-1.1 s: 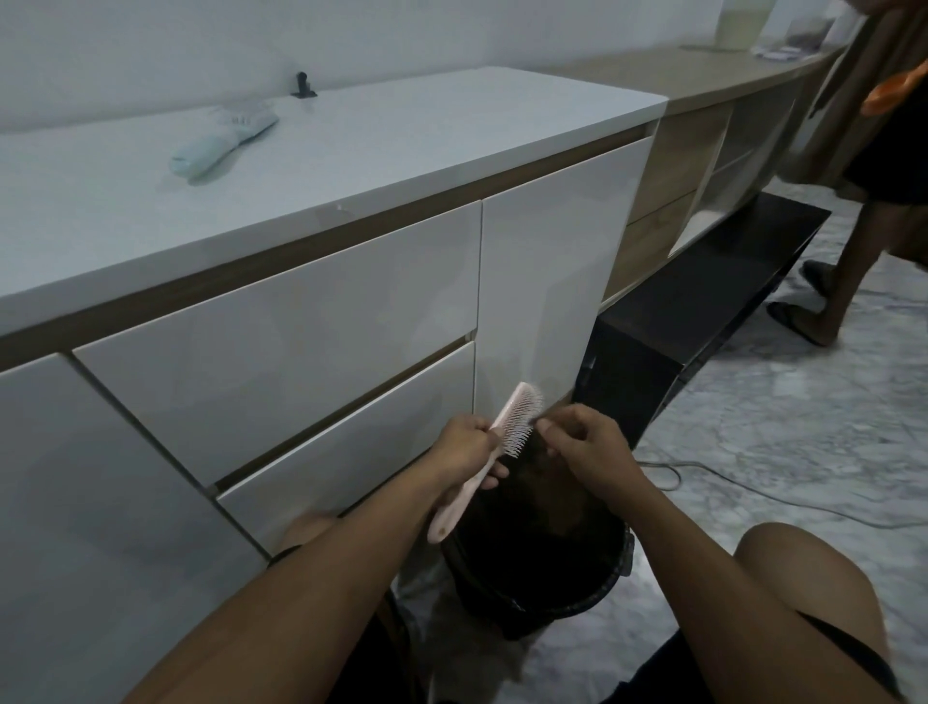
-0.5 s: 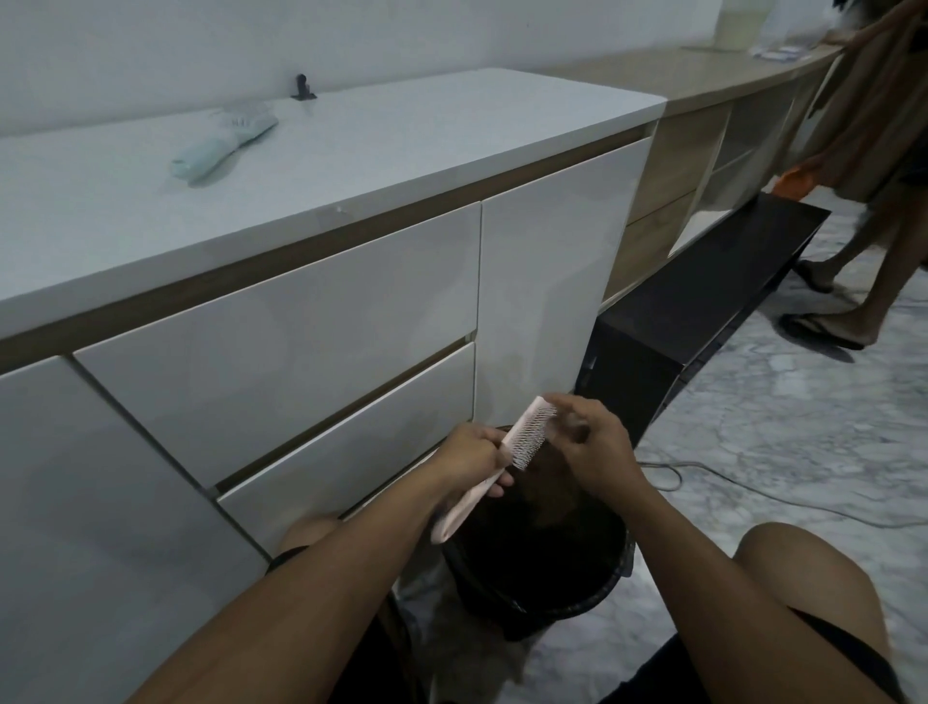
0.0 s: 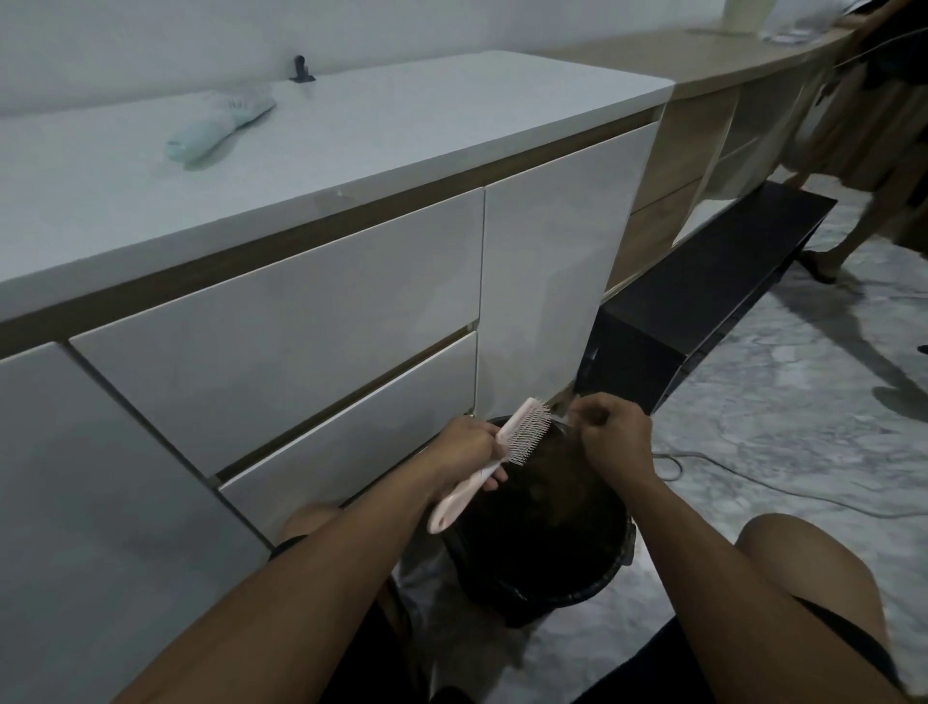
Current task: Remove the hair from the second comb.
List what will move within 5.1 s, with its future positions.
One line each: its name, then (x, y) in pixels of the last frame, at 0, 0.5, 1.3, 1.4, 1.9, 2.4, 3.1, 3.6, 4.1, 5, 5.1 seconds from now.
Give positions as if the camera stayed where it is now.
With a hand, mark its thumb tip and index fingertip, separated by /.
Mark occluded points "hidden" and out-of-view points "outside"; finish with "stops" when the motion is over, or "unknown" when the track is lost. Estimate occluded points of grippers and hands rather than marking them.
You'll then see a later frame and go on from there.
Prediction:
pink hairbrush: (493, 463) (499, 462) (488, 452) (490, 451) (496, 447) (499, 436) (501, 431) (484, 428) (469, 422) (474, 419) (467, 408)
left hand: (500, 453)/(508, 450) (507, 449)/(514, 445) (493, 440)/(500, 427) (494, 440)/(501, 429) (500, 446)/(509, 428) (503, 444)/(516, 418) (501, 436)/(517, 412) (486, 439)/(495, 424) (479, 425)/(466, 403) (484, 418)/(473, 418) (488, 421)/(467, 406)
right hand: (581, 422)/(566, 412) (526, 453)/(538, 445) (554, 425)/(554, 421) (557, 424)/(556, 419) (552, 431)/(555, 412) (527, 418)/(526, 416) (545, 388)/(548, 397) (533, 384)/(527, 368) (522, 447)/(472, 409) (529, 391)/(538, 380) (545, 371)/(549, 376)

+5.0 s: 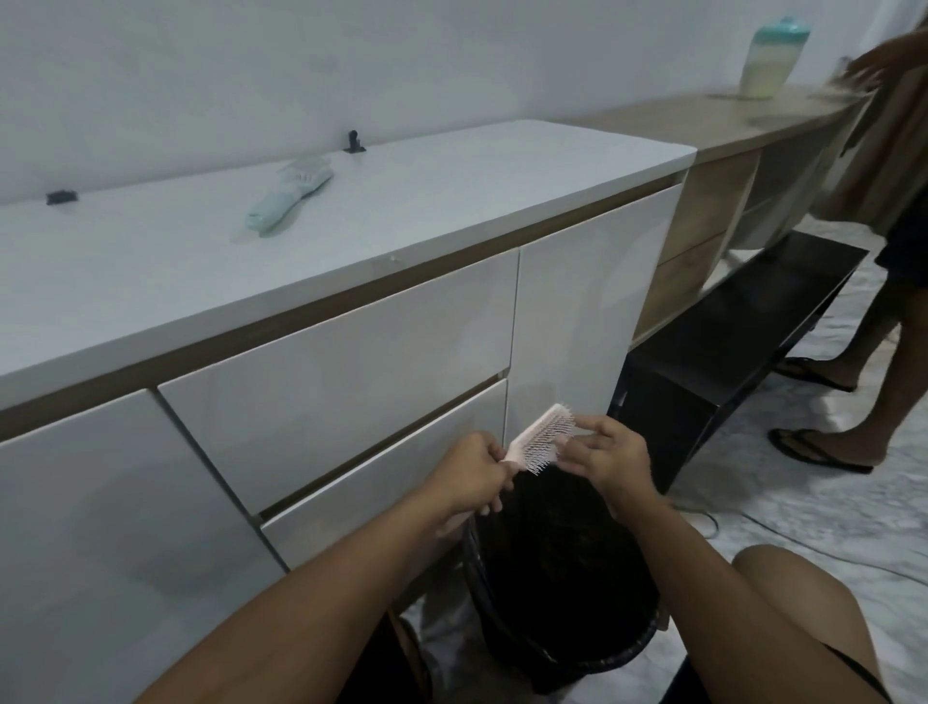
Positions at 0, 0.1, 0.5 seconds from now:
pink hairbrush: (506, 467) (500, 456) (482, 370)
left hand: (516, 466)/(505, 467) (520, 470)/(500, 454) (501, 381)/(481, 354)
right hand: (560, 440)/(569, 429) (576, 422)/(580, 426) (548, 336)/(551, 299)

